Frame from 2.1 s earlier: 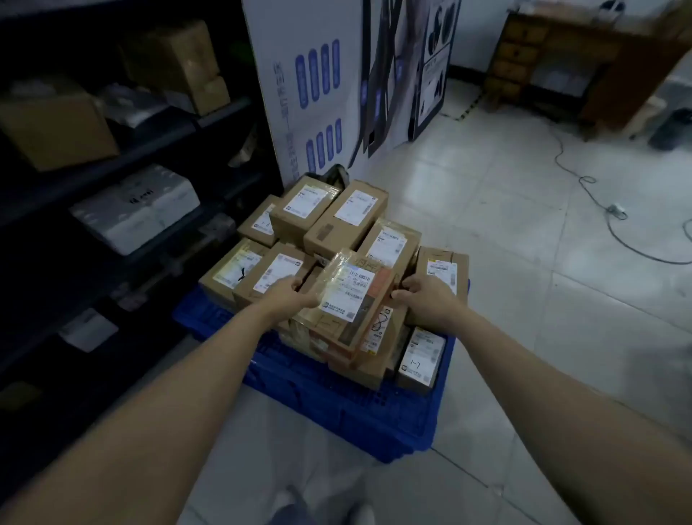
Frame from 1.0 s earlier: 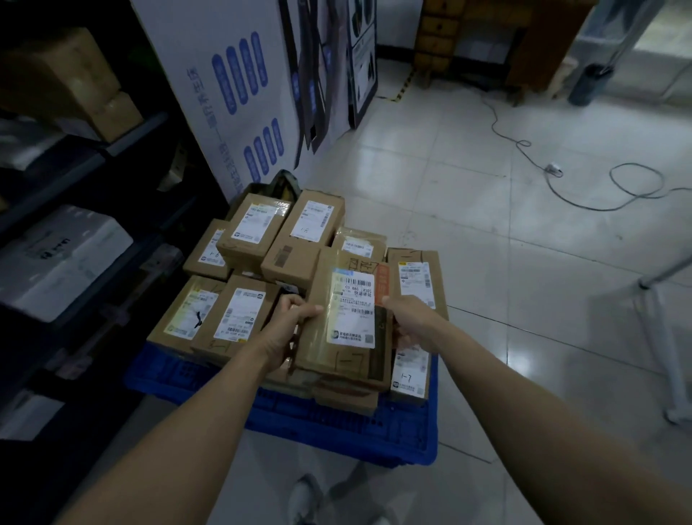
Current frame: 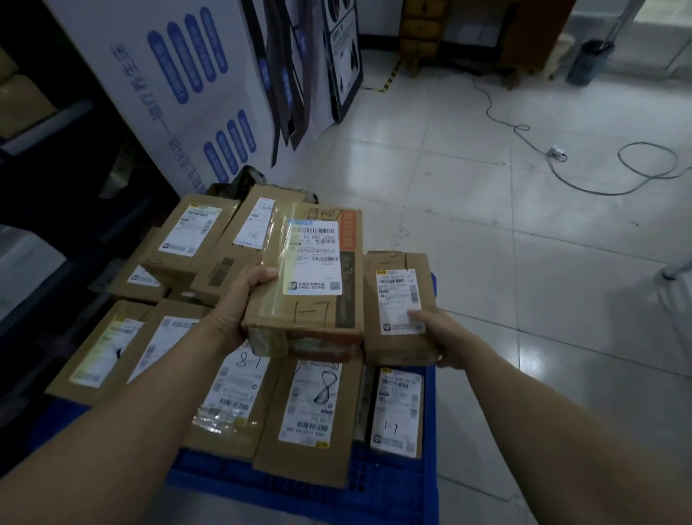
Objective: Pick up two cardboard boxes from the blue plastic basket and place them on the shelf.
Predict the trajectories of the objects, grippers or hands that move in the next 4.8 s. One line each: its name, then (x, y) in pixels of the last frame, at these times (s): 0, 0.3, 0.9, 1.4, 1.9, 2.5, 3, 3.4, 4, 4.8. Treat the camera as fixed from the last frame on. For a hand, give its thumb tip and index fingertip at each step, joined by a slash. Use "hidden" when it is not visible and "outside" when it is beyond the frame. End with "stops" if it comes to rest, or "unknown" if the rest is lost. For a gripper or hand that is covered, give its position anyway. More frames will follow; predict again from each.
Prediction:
cardboard box with orange print: (308, 279) (310, 278) (274, 192) outside hidden hidden hidden hidden hidden hidden
plain brown box with white label: (398, 306) (399, 305) (423, 214) (180, 62) outside hidden hidden hidden hidden hidden
left hand: (277, 276)/(285, 268) (276, 273)/(290, 267) (232, 182)/(246, 181) outside unknown
right hand: (405, 316)/(409, 318) (411, 313)/(409, 320) (440, 230)/(450, 224) (209, 89)/(234, 91) outside unknown

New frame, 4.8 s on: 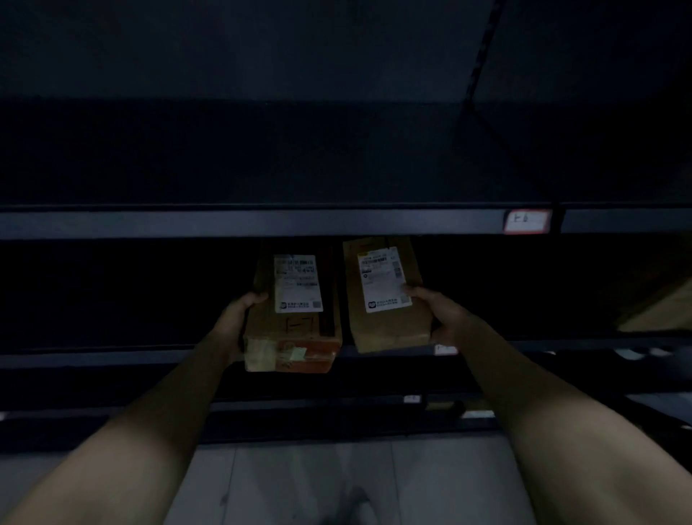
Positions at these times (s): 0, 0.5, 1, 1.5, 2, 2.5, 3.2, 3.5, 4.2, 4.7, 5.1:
cardboard box with orange print: (294, 305) (294, 298) (295, 291) (286, 279) stops
plain brown box with white label: (386, 292) (386, 293) (394, 288) (380, 270) stops
left hand: (268, 294)/(281, 304) (270, 277)/(281, 284) (271, 277)/(256, 266) (444, 392)/(484, 345) unknown
right hand: (397, 288)/(392, 297) (394, 279)/(393, 289) (404, 294)/(423, 296) (509, 407)/(555, 371) unknown

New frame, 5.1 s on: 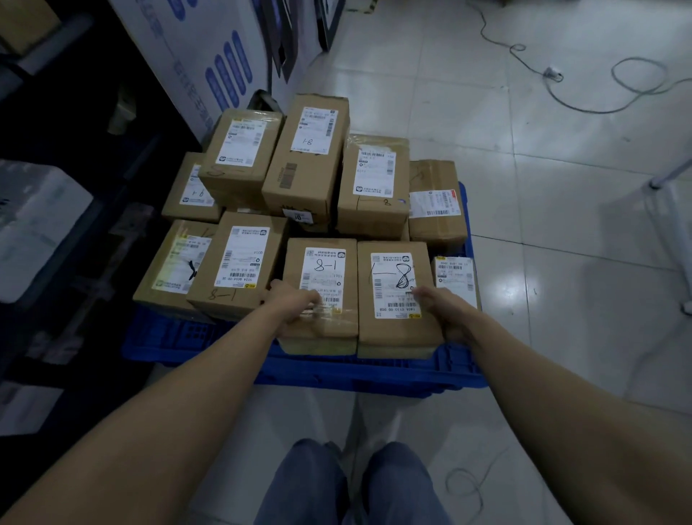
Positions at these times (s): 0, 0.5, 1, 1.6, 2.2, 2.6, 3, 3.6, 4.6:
taped cardboard box marked 1-8: (320, 294) (319, 301) (282, 217) outside hidden hidden hidden hidden hidden
cardboard box marked with large 8: (397, 297) (404, 303) (421, 213) (72, 134) hidden hidden hidden hidden hidden
left hand: (320, 302)/(287, 289) (317, 304)/(275, 288) (251, 204)/(231, 204) outside unknown
right hand: (408, 292)/(407, 294) (416, 297)/(415, 302) (449, 198)/(432, 212) (83, 100)/(99, 120) unknown

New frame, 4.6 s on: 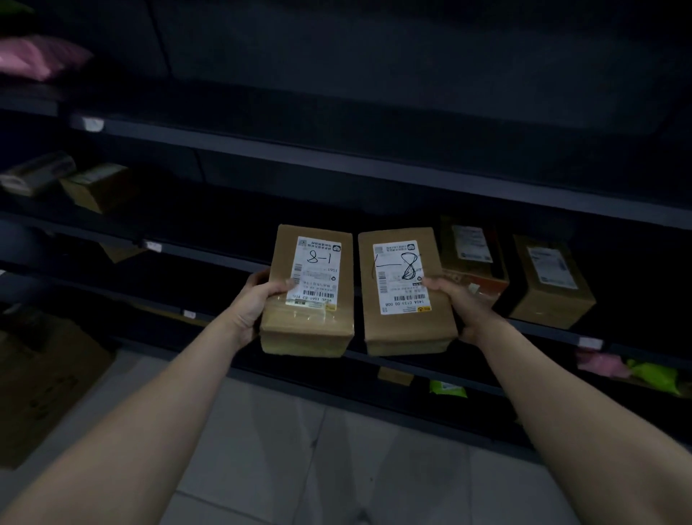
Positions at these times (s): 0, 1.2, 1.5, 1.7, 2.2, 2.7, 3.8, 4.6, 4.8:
taped cardboard box marked 1-8: (309, 290) (119, 315) (138, 318) (148, 316) (188, 298) (220, 291) (55, 228) hidden hidden
cardboard box marked with large 8: (404, 290) (173, 310) (187, 309) (192, 309) (222, 303) (247, 295) (89, 234) hidden hidden
left hand: (297, 284)/(281, 275) (93, 300)/(106, 300) (119, 305)/(118, 302) (133, 304)/(140, 303) (179, 291)/(189, 291) (212, 283)/(218, 288) (178, 148)/(201, 123) unknown
right hand: (418, 282)/(412, 282) (195, 302)/(208, 306) (202, 303)/(217, 308) (208, 305)/(218, 310) (238, 300)/(249, 303) (267, 291)/(269, 298) (199, 152)/(232, 136) unknown

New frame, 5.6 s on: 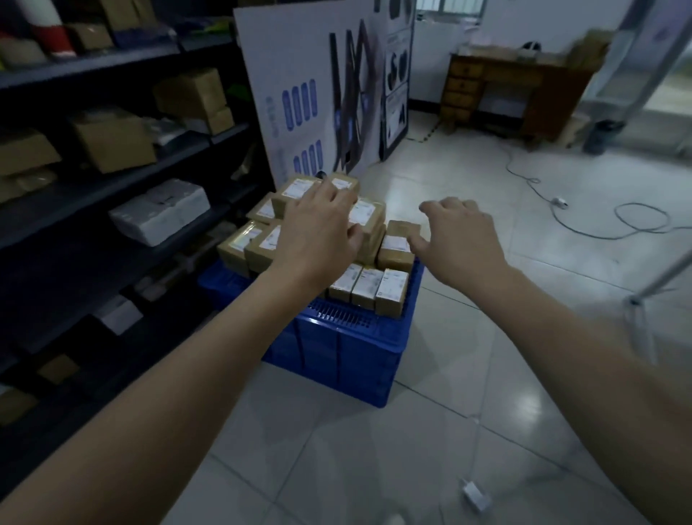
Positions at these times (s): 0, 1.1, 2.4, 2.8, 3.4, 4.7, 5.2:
small box marked 1-7: (367, 288) (372, 276) (384, 266) (363, 185) (189, 163) hidden hidden
small box marked 1-7: (391, 292) (392, 284) (415, 273) (399, 190) (238, 156) hidden hidden
left hand: (357, 220)/(351, 193) (370, 272)/(365, 264) (382, 259)/(371, 257) (353, 174)/(348, 176) (162, 166)/(154, 167) unknown
right hand: (413, 229)/(423, 209) (399, 272)/(410, 275) (420, 259)/(418, 272) (403, 178)/(408, 189) (239, 148)/(246, 151) unknown

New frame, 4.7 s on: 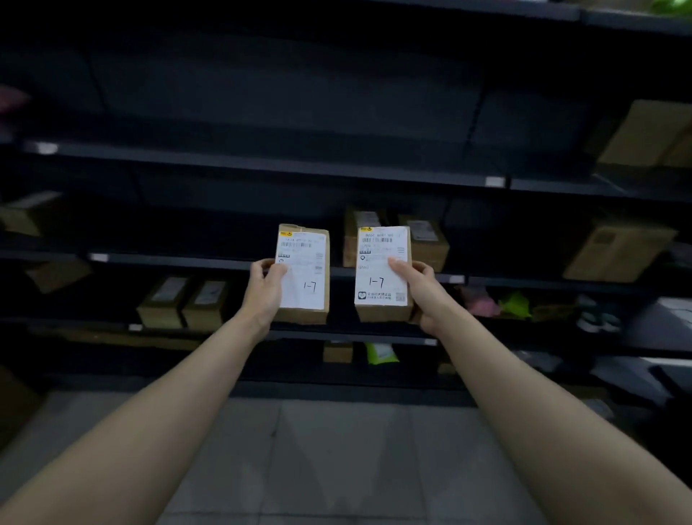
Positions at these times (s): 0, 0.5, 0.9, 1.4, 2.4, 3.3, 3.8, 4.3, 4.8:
small box marked 1-7: (302, 274) (272, 231) (263, 225) (265, 226) (266, 210) hidden hidden hidden hidden
small box marked 1-7: (383, 272) (322, 222) (301, 218) (293, 216) (298, 208) hidden hidden hidden hidden
left hand: (280, 262)/(276, 260) (255, 231)/(250, 233) (255, 227)/(252, 232) (260, 230)/(260, 237) (342, 213)/(345, 212) unknown
right hand: (388, 260)/(407, 264) (324, 218)/(325, 230) (306, 215)/(317, 230) (303, 220)/(304, 230) (353, 212)/(362, 215) unknown

